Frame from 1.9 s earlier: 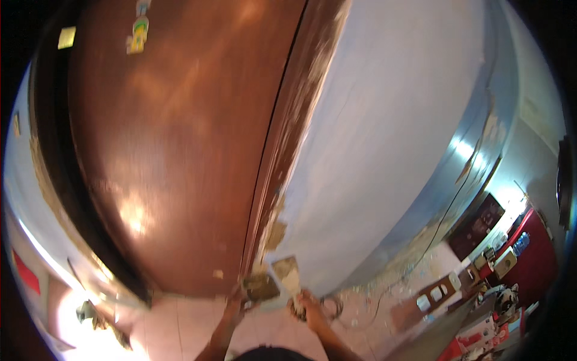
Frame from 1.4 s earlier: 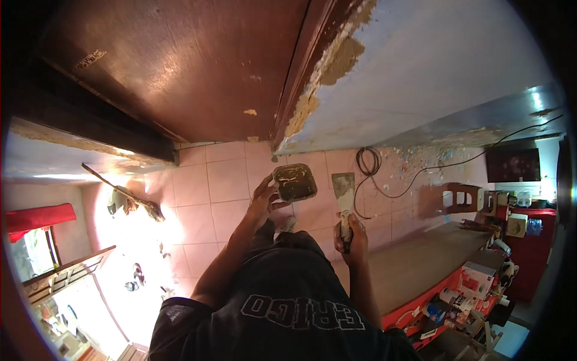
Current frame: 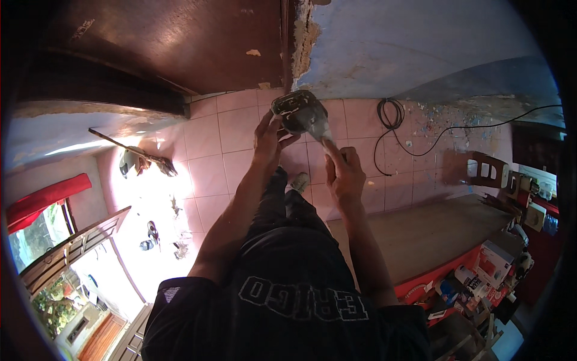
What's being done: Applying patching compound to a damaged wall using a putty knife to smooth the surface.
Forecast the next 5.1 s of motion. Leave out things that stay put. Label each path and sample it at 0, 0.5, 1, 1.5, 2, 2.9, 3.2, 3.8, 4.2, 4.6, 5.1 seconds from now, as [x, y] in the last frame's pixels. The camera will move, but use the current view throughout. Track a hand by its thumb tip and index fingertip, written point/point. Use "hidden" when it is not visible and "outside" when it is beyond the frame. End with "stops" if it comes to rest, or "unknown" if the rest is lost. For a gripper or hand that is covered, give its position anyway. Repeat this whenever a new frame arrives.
square plastic tub of patching compound: [296, 109] [294, 118] [277, 129] [258, 139] [263, 169] [252, 162] [250, 164] [274, 151] [279, 140] [286, 138] [279, 128]
putty knife: [319, 132] [336, 181] [351, 152] [345, 73] [322, 60] [322, 65] [321, 73] [314, 71] [324, 69] [341, 104] [350, 135]
left hand: [278, 116]/[281, 106] [276, 123]/[282, 115] [259, 135]/[261, 126] [242, 146]/[241, 138] [248, 179]/[248, 173] [236, 169]/[238, 164] [238, 171]/[238, 165] [259, 156]/[260, 150] [265, 139]/[265, 135] [278, 139]/[276, 135] [273, 131]/[268, 128]
right hand: [330, 158]/[328, 140] [340, 196]/[339, 181] [359, 169]/[359, 158] [356, 80]/[351, 70] [329, 64]/[327, 58] [325, 68]/[324, 64] [327, 76]/[326, 69] [323, 78]/[320, 73] [334, 77]/[331, 70] [347, 112]/[346, 107] [352, 137]/[352, 137]

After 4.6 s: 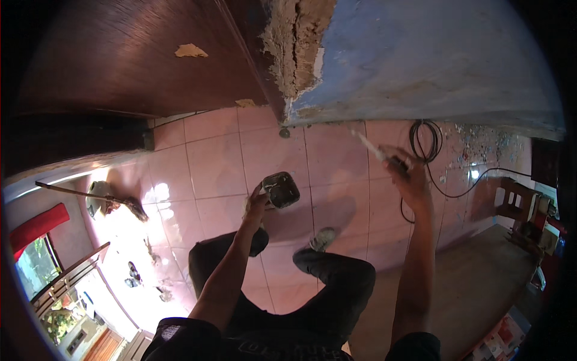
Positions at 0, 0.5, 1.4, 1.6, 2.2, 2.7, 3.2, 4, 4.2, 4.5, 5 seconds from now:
square plastic tub of patching compound: [280, 190] [272, 163] [260, 170] [255, 175] [256, 183] [256, 185] [258, 183] [258, 173] [251, 170] [253, 178] [249, 176]
putty knife: [375, 150] [372, 176] [359, 124] [359, 101] [364, 96] [369, 61] [370, 78] [352, 140] [364, 141] [314, 165] [302, 166]
left hand: [267, 192]/[266, 182] [264, 170]/[257, 162] [232, 180]/[239, 158] [228, 185]/[235, 164] [234, 191]/[239, 174] [233, 195]/[239, 177] [233, 194]/[240, 175] [236, 192]/[238, 170] [228, 189]/[224, 165] [236, 192]/[224, 167] [238, 189]/[223, 166]
right hand: [385, 167]/[384, 156] [376, 180]/[375, 179] [372, 142]/[369, 131] [372, 118]/[368, 105] [384, 105]/[384, 92] [386, 88]/[387, 69] [392, 93]/[391, 76] [357, 161]/[362, 144] [373, 172]/[374, 154] [340, 183]/[335, 167] [325, 176]/[323, 164]

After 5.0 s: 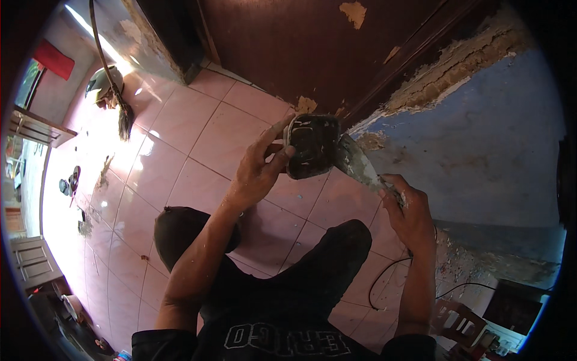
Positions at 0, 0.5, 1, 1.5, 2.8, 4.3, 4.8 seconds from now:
square plastic tub of patching compound: [312, 145] [314, 151] [315, 154] [316, 156] [317, 151] [300, 159] [283, 166]
putty knife: [365, 171] [345, 188] [335, 193] [510, 136] [549, 117] [375, 195] [366, 189]
left hand: [293, 148]/[292, 118] [298, 154]/[296, 128] [300, 156]/[299, 133] [294, 153]/[293, 133] [298, 148]/[293, 126] [278, 153]/[276, 137] [262, 162]/[255, 144]
right hand: [384, 191]/[384, 182] [358, 201]/[351, 199] [355, 206]/[343, 207] [508, 176]/[516, 154] unknown

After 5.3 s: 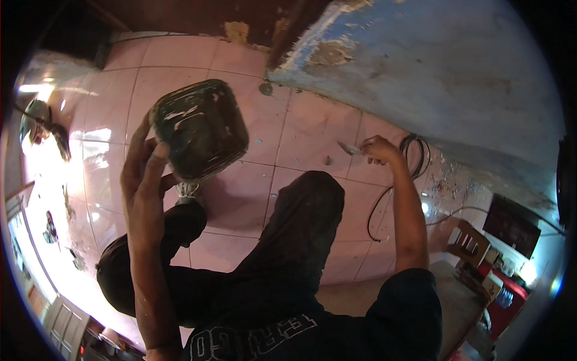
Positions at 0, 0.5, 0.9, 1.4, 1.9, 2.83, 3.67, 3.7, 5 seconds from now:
square plastic tub of patching compound: [200, 129] [192, 133] [195, 135] [197, 135] [198, 134] [298, 118] [250, 134] [249, 137] [254, 142]
putty knife: [355, 151] [340, 165] [334, 172] [337, 164] [345, 199] [321, 148] [338, 203] [337, 204] [300, 171]
left hand: [157, 142]/[151, 115] [154, 143]/[154, 118] [157, 141]/[153, 118] [161, 140]/[156, 117] [161, 139]/[159, 116] [283, 118]/[281, 107] [233, 135]/[234, 125] [231, 138]/[232, 128] [241, 142]/[239, 126]
right hand: [358, 149]/[357, 147] [343, 179]/[340, 170] [336, 187]/[336, 180] [337, 178]/[336, 172] [357, 202]/[349, 199] [327, 175]/[328, 159] [348, 206]/[340, 209] [347, 209]/[340, 211] [309, 169]/[308, 177]

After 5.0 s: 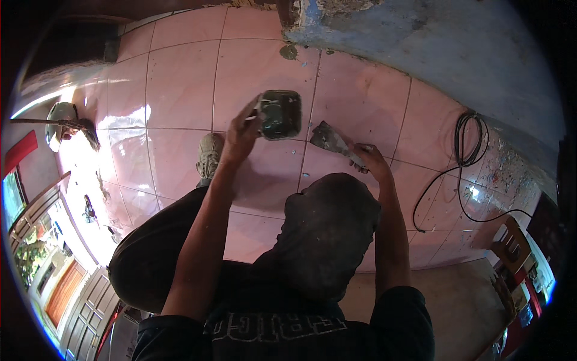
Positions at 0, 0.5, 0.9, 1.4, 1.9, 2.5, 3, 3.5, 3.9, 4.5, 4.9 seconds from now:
square plastic tub of patching compound: [279, 115] [282, 93] [291, 85] [305, 76] [288, 40] [236, 46] [217, 63] [263, 64] [273, 72] [275, 69] [312, 90]
putty knife: [340, 147] [355, 118] [393, 126] [382, 120] [501, 135] [446, 107] [305, 58] [300, 104] [308, 118] [524, 126] hidden
left hand: [262, 116]/[261, 98] [254, 94]/[258, 79] [252, 79]/[265, 63] [250, 64]/[268, 42] [214, 36]/[246, 7] [166, 65]/[188, 8] [174, 35]/outside [229, 37]/[244, 25] [243, 47]/[251, 40] [237, 53]/[256, 47] [278, 71]/[290, 72]
right hand: [350, 145]/[348, 154] [373, 133]/[371, 117] [414, 147]/[412, 131] [412, 142]/[399, 138] [510, 180]/[497, 168] [500, 213]/[511, 158] [408, 127]/[404, 58] [358, 144]/[364, 105] [347, 146]/[356, 124] [539, 210]/[516, 148] unknown

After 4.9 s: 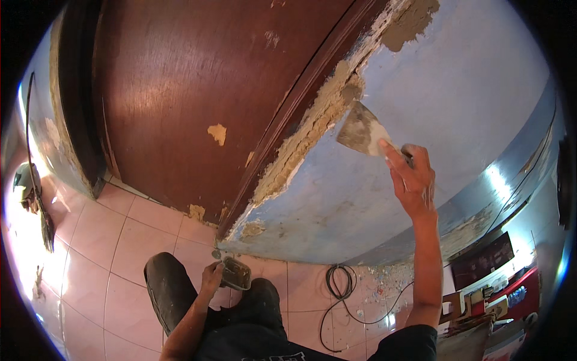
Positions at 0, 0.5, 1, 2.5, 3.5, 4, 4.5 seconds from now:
putty knife: [376, 139] [368, 114] [375, 124] [381, 120] [394, 87] [393, 81] [410, 102]
right hand: [394, 161]/[385, 141] [387, 139]/[370, 116] [394, 155]/[378, 127] [399, 162]/[383, 127] [411, 124]/[393, 91] [413, 120]/[395, 89] [426, 133]/[409, 102]

